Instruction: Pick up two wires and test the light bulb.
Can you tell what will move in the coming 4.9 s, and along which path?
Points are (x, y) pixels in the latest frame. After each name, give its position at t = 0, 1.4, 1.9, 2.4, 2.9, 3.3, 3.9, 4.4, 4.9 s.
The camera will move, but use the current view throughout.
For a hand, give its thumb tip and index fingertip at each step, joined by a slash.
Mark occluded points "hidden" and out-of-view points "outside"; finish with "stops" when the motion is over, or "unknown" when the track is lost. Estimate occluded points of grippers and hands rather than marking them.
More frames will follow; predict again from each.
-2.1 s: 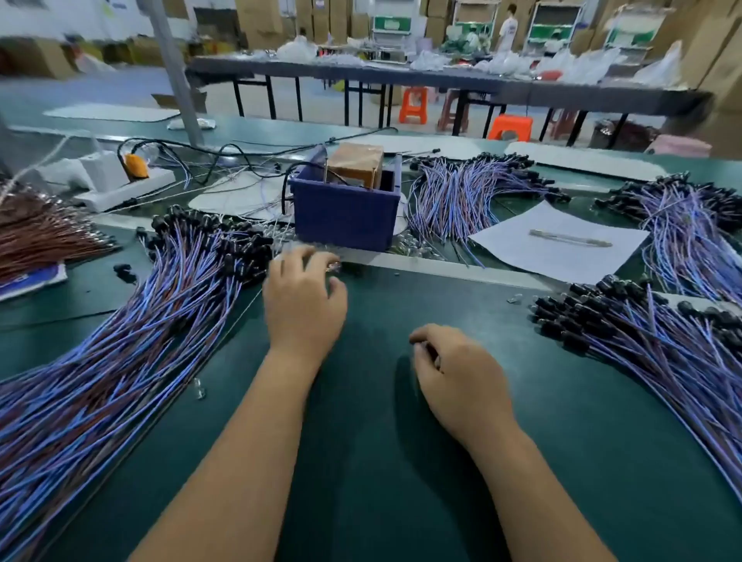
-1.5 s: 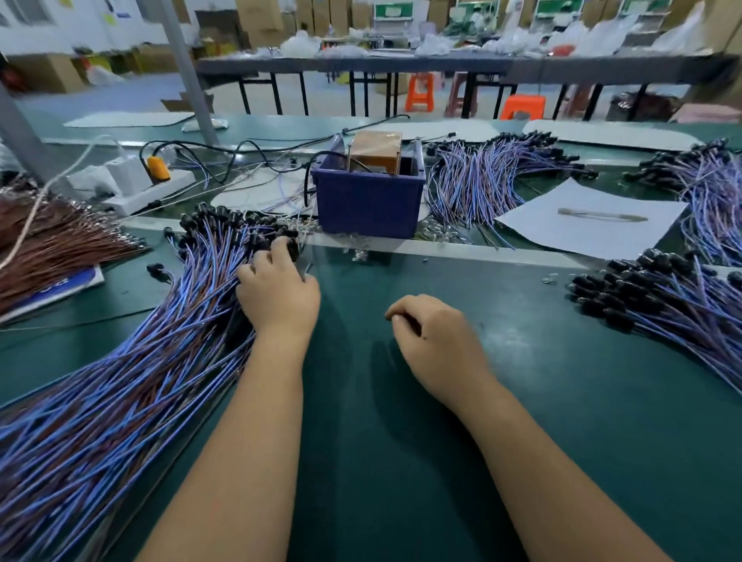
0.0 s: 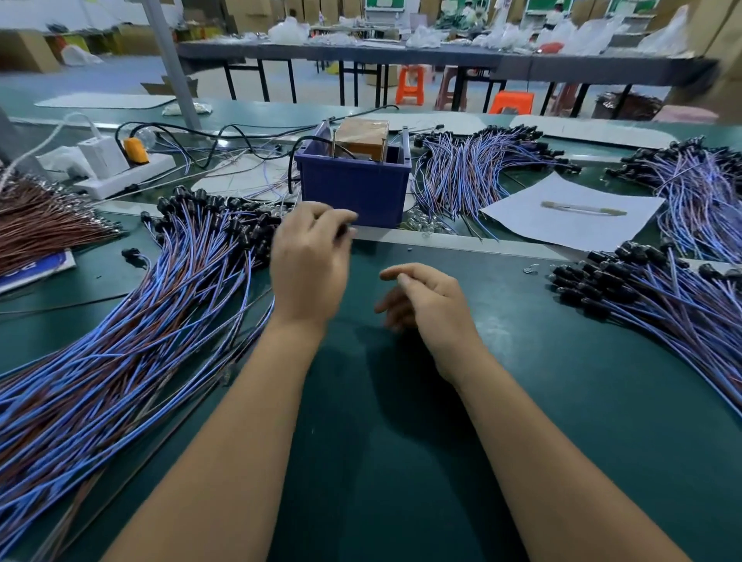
light bulb with blue and brown wires: (284, 292) (403, 330) (426, 339) (393, 346) (399, 317) (400, 319) (379, 324) stops
left hand: (343, 227)/(344, 214) (399, 253)/(416, 253) (437, 291)/(440, 285) (366, 248)/(379, 243) (284, 227)/(303, 230) (295, 220)/(310, 224) (302, 224)/(315, 224) (311, 228)/(326, 232) (314, 233)/(328, 239)
right hand: (401, 274)/(381, 277) (437, 250)/(407, 302) (430, 263)/(428, 265) (459, 262)/(454, 265) (519, 261)/(513, 260) (489, 256)/(476, 258) (416, 233)/(406, 234) (404, 238)/(394, 235) (407, 240)/(397, 236)

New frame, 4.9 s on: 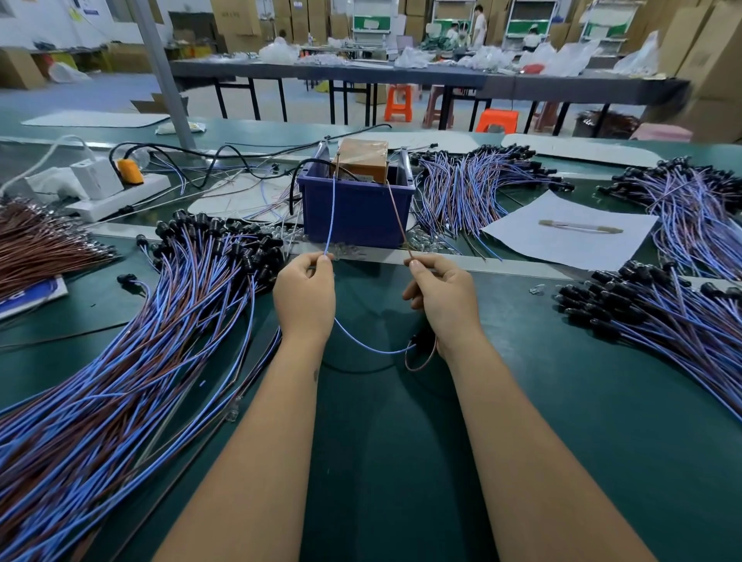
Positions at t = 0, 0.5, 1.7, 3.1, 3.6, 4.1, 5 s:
light bulb with blue and brown wires: (392, 352) (390, 355) (390, 363) (594, 346) outside hidden hidden
light bulb with blue and brown wires: (251, 379) (251, 379) (251, 379) (251, 379) (251, 379) (251, 379) (299, 337)
left hand: (319, 257)/(334, 263) (322, 266)/(337, 268) (386, 262)/(401, 272) (586, 366)/(599, 358) outside (422, 300)/(435, 294) (355, 263)/(400, 216)
right hand: (415, 263)/(405, 259) (416, 262)/(405, 263) (408, 275)/(407, 272) (596, 272)/(596, 258) outside (458, 280)/(455, 260) (398, 272)/(369, 284)

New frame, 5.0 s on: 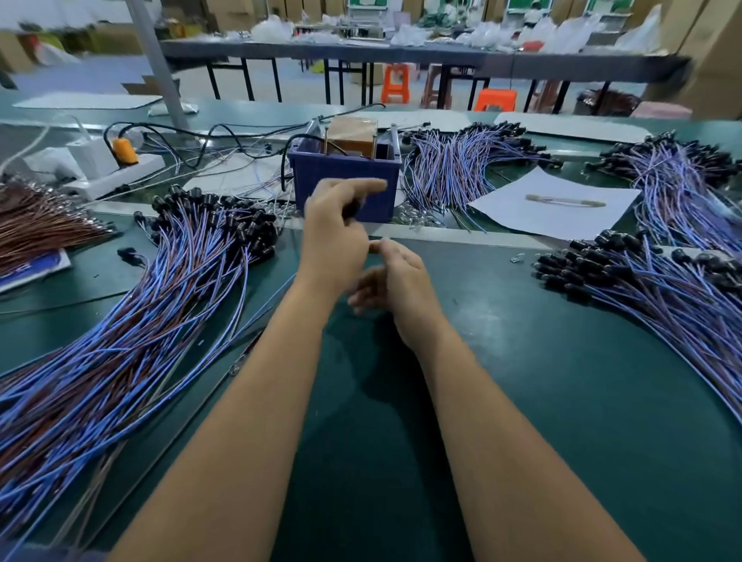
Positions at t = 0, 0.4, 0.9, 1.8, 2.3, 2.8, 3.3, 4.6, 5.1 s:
light bulb with blue and brown wires: (284, 287) (349, 250) (428, 276) (388, 289) (378, 295) (368, 310) (392, 288) (352, 323) (345, 322)
left hand: (342, 231)/(382, 186) (426, 291)/(463, 256) (423, 317)/(455, 296) (375, 246)/(381, 244) (359, 244)/(368, 247) (315, 242)/(330, 250) (301, 248)/(315, 260) (303, 245)/(317, 255) (299, 246)/(312, 260)
right hand: (382, 240)/(355, 252) (416, 255)/(412, 248) (420, 242)/(408, 241) (376, 263)/(372, 260) (385, 258)/(380, 261) (415, 246)/(409, 248) (492, 253)/(485, 246) (402, 245)/(396, 244) (397, 247)/(390, 246)

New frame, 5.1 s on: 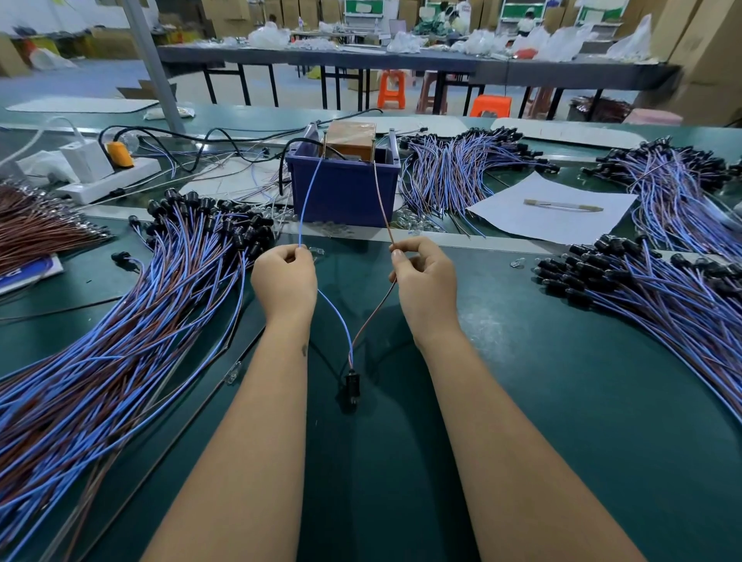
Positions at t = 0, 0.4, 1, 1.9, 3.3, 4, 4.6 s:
light bulb with blue and brown wires: (345, 328) (343, 328) (340, 329) (345, 331) (360, 326) (359, 325) (382, 305)
left hand: (297, 251)/(311, 265) (298, 250)/(308, 269) (296, 250)/(306, 267) (302, 249)/(311, 268) (302, 249)/(313, 266) (302, 248)/(311, 264) (363, 238)/(379, 247)
right hand: (397, 252)/(390, 250) (393, 254)/(385, 251) (387, 256)/(380, 253) (388, 253)/(379, 250) (425, 250)/(418, 247) (426, 250)/(418, 247) (370, 260)/(366, 255)

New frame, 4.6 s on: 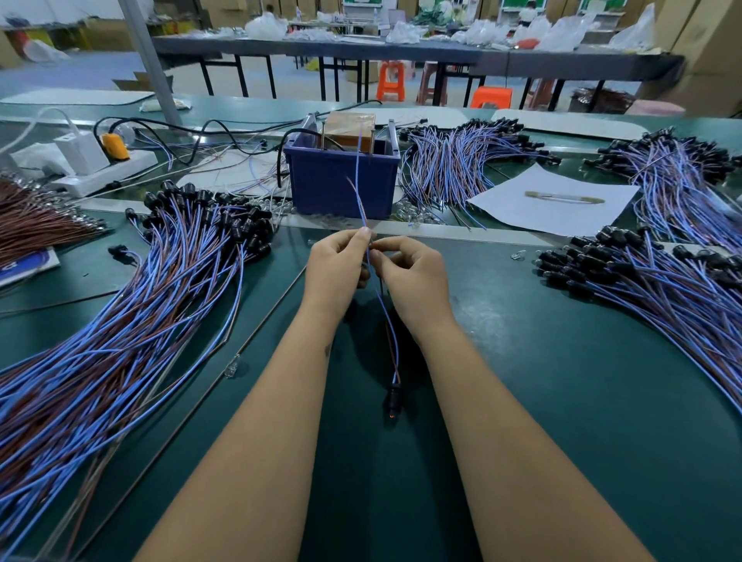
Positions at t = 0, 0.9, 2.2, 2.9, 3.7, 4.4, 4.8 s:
light bulb with blue and brown wires: (381, 298) (391, 237) outside hidden hidden hidden hidden
light bulb with blue and brown wires: hidden hidden hidden hidden (242, 273) (310, 280) (334, 268)
left hand: (363, 230)/(379, 239) (351, 235)/(344, 237) (578, 335)/(604, 336) (337, 252)/(346, 248) (279, 248)/(274, 209) (401, 273)/(442, 245) (471, 305)/(495, 284)
right hand: (370, 253)/(366, 247) (431, 222)/(408, 227) (629, 267)/(661, 251) (378, 274)/(372, 266) (383, 268)/(372, 259) (407, 234)/(386, 238) unknown

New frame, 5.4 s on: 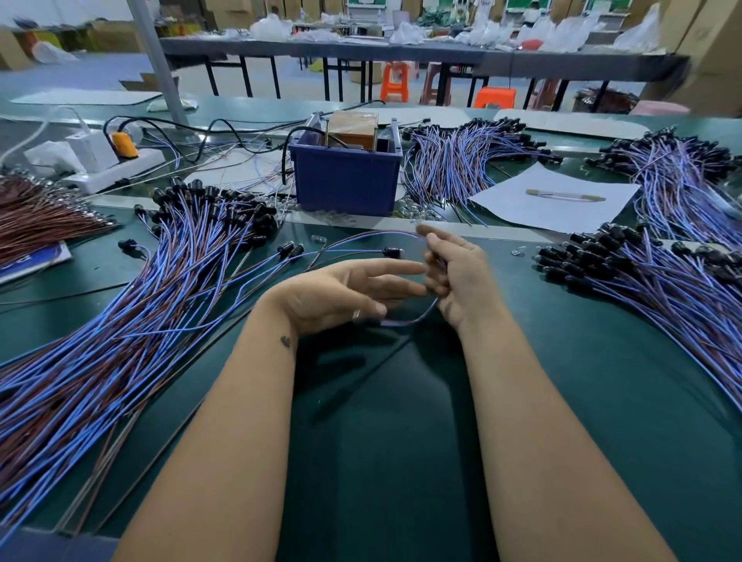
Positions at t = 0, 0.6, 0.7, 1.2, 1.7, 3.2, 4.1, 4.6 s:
light bulb with blue and brown wires: (434, 304) (406, 303) (403, 302) (375, 314) (363, 321) (356, 312) (352, 310) (383, 299)
left hand: (385, 318)/(425, 271) (373, 242)/(384, 243) (376, 244)/(383, 246) (341, 236)/(348, 242) (324, 249)/(336, 252) (316, 235)/(318, 222) (315, 233)/(314, 218) (374, 233)/(382, 234)
right hand: (426, 239)/(416, 231) (384, 255)/(382, 257) (382, 258)/(382, 259) (409, 243)/(405, 250) (419, 251)/(413, 234) (414, 244)/(414, 227) (408, 244)/(405, 224) (377, 249)/(383, 246)

